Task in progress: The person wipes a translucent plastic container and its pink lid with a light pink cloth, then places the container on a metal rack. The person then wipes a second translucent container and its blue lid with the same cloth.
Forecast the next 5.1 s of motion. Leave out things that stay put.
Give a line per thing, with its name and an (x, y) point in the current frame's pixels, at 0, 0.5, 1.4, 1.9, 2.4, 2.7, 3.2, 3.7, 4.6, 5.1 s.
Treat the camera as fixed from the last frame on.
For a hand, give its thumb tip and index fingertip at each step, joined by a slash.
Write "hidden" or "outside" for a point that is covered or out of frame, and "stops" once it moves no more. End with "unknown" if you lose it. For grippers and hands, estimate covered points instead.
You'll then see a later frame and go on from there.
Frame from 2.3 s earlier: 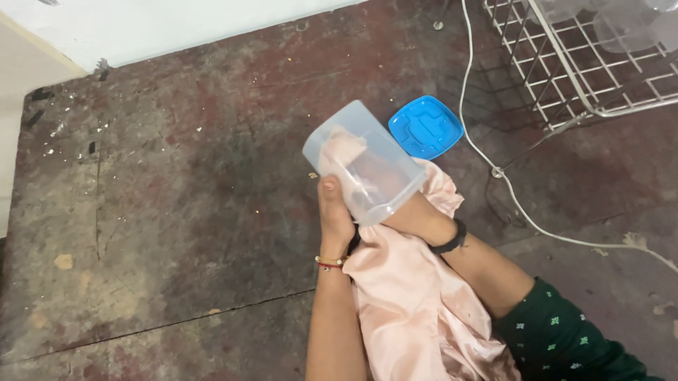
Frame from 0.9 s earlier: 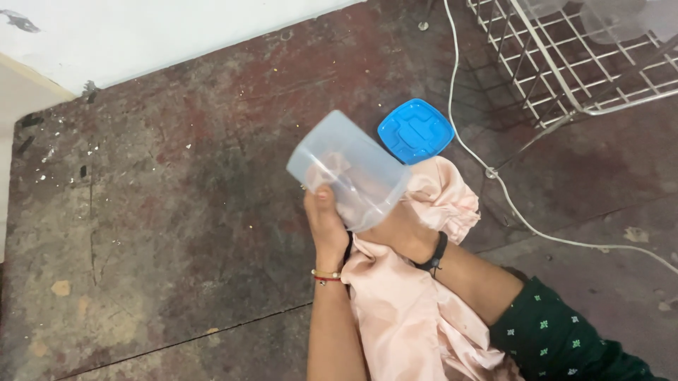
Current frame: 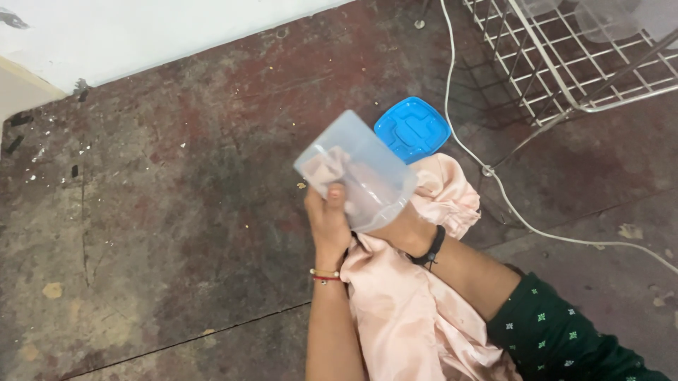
translucent plastic container: (354, 171) (364, 179) (353, 166) (320, 163) (369, 130) (332, 165) (330, 163) (374, 180) (383, 176) (340, 166)
light pink satin cloth: (411, 291) (414, 296) (414, 296) (410, 292) (411, 285) (414, 290) (412, 292) (415, 302) (420, 303) (409, 297)
left hand: (337, 188)/(337, 159) (348, 194)/(345, 167) (336, 187)/(332, 164) (297, 201)/(309, 169) (320, 186)/(317, 147) (332, 182)/(295, 159) (313, 177)/(309, 155) (373, 195)/(339, 151) (383, 196)/(341, 145) (326, 187)/(306, 155)
right hand: (347, 202)/(338, 183) (353, 209)/(343, 194) (351, 193)/(346, 173) (349, 211)/(333, 193) (358, 194)/(342, 163) (362, 215)/(340, 203) (363, 220)/(335, 203) (360, 196)/(347, 171) (359, 183)/(349, 158) (352, 202)/(346, 182)

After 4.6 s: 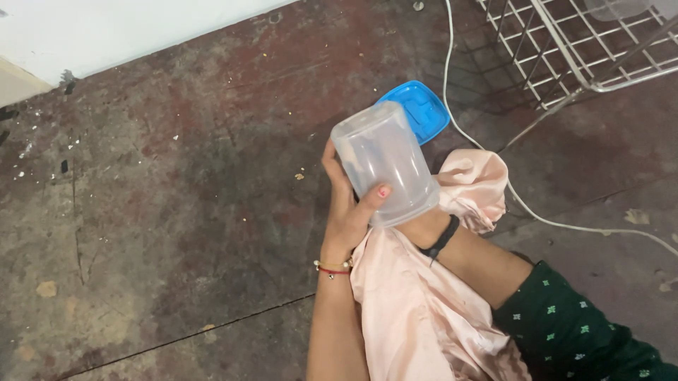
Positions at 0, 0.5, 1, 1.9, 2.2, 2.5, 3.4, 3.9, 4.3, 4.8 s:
translucent plastic container: (385, 165) (339, 155) (367, 158) (351, 151) (344, 148) (296, 150) (349, 127) (304, 121) stops
blue plastic lid: (417, 110) (417, 110) (417, 110) (417, 110) (417, 110) (417, 110) (417, 110) (417, 110) (418, 106) (355, 157)
light pink satin cloth: (424, 294) (412, 288) (415, 287) (413, 290) (411, 277) (409, 277) (415, 275) (416, 271) (423, 264) (420, 286)
left hand: (385, 186)/(340, 134) (325, 179)/(304, 146) (327, 183)/(350, 158) (328, 175)/(327, 143) (314, 175)/(324, 144) (262, 175)/(296, 137) (319, 165)/(312, 153) (308, 178)/(295, 171) (369, 171)/(370, 151) (306, 177)/(345, 157)
right hand: (360, 174)/(348, 147) (353, 193)/(346, 173) (354, 180)/(347, 162) (353, 193)/(347, 168) (368, 177)/(358, 150) (380, 173)/(372, 154) (406, 119)/(387, 114) (390, 151)/(398, 127) (413, 144)/(420, 136) (371, 216)/(365, 200)

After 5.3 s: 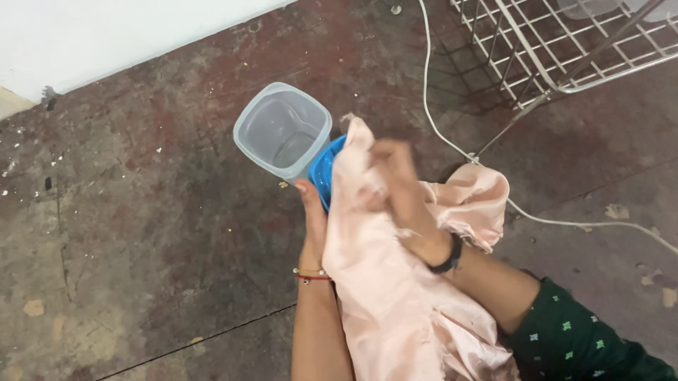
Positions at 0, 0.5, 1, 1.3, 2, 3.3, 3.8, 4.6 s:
blue plastic lid: (325, 169) (327, 176) (340, 169) (341, 167) (340, 169) (346, 165) (346, 177) (344, 173)
left hand: (289, 180)/(349, 152) (286, 190)/(343, 148) (313, 192)/(359, 161) (315, 192)/(361, 165) (321, 199)/(355, 158) (323, 197)/(363, 152) (319, 200)/(353, 147) (327, 195)/(358, 150)
right hand: (376, 176)/(380, 148) (356, 211)/(353, 192) (363, 202)/(358, 177) (358, 211)/(358, 184) (358, 210)/(353, 188) (359, 207)/(361, 188) (358, 203)/(366, 187) (360, 186)/(363, 164)

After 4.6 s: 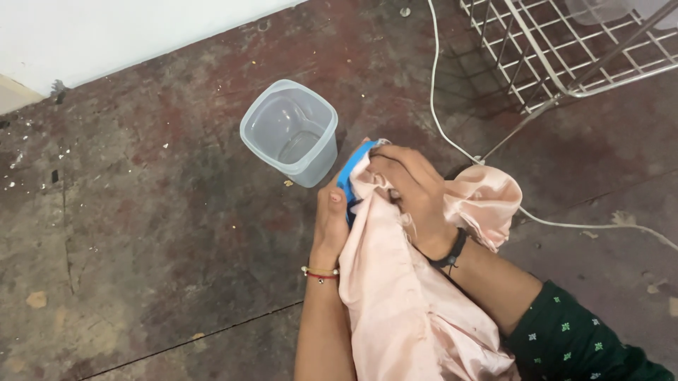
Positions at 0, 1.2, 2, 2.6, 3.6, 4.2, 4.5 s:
blue plastic lid: (351, 173) (353, 174) (353, 165) (359, 173) (359, 171) (364, 173) (371, 183)
light pink satin cloth: (408, 280) (405, 281) (403, 279) (404, 286) (404, 285) (405, 282) (410, 266)
left hand: (333, 195)/(364, 150) (324, 196)/(364, 151) (329, 193)/(364, 149) (327, 195)/(368, 151) (326, 197)/(369, 153) (331, 173)/(366, 156) (361, 189)/(351, 143)
right hand: (365, 186)/(369, 164) (365, 203)/(370, 197) (365, 197)/(365, 181) (362, 206)/(365, 200) (366, 203)/(367, 193) (373, 193)/(376, 183) (399, 162)/(405, 155)

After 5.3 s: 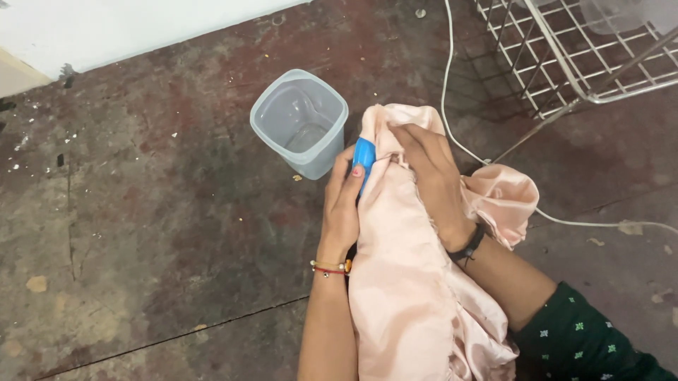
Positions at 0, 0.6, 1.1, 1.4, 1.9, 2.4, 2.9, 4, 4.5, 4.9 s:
blue plastic lid: (364, 158) (367, 160) (370, 157) (356, 183) (359, 182) (360, 169) (362, 163) (364, 157) (365, 168) (366, 176)
left hand: (356, 168)/(364, 152) (359, 176)/(361, 146) (361, 173)/(362, 140) (354, 175)/(360, 142) (357, 171)/(364, 141) (355, 170)/(358, 138) (358, 168)/(359, 137) (356, 174)/(359, 148) stops
right hand: (397, 167)/(391, 133) (399, 164)/(391, 138) (401, 160)/(400, 133) (379, 188)/(379, 165) (374, 195)/(382, 170) (382, 177)/(386, 155) (382, 178)/(389, 153) (389, 162)/(387, 124) (389, 166)/(377, 137) (387, 170)/(379, 139)

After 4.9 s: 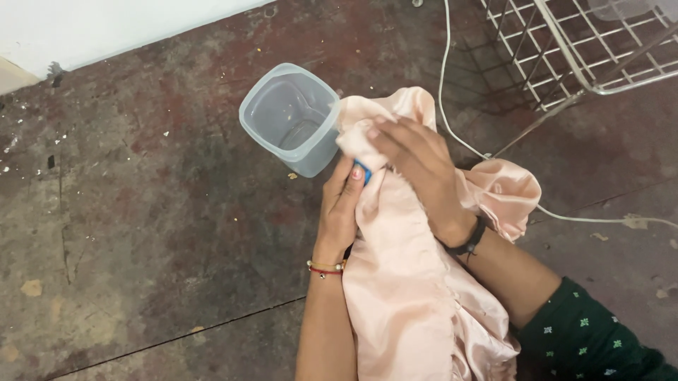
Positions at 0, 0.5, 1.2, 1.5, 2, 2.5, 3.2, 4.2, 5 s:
blue plastic lid: (363, 173) (366, 145) (356, 147) (364, 138) (372, 135) (383, 140) (380, 138) (368, 137) (376, 144)
left hand: (357, 168)/(360, 144) (355, 167)/(355, 130) (355, 165)/(349, 130) (354, 164)/(349, 127) (353, 162)/(355, 131) (357, 167)/(364, 137) (356, 169)/(362, 138) (362, 168)/(353, 165) (379, 182)/(364, 179)
right hand: (386, 167)/(376, 135) (400, 148)/(403, 101) (383, 160)/(380, 117) (387, 157)/(389, 114) (385, 182)/(380, 172) (384, 182)/(384, 168) (380, 191)/(384, 173) (381, 189)/(375, 171) (372, 176)/(399, 117)

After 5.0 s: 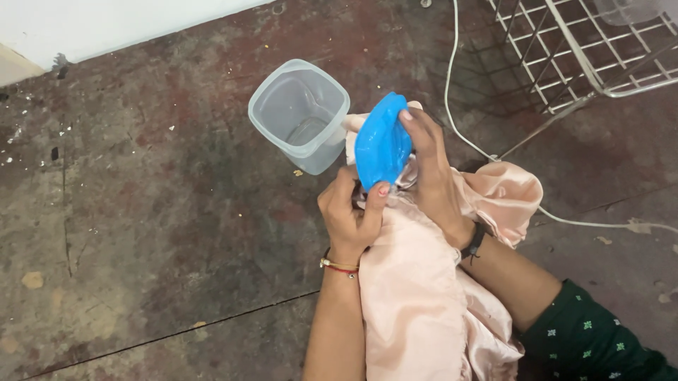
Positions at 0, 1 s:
left hand: (386, 180)/(371, 177) (346, 157)/(240, 152)
right hand: (379, 175)/(408, 116) (360, 205)/(399, 120)

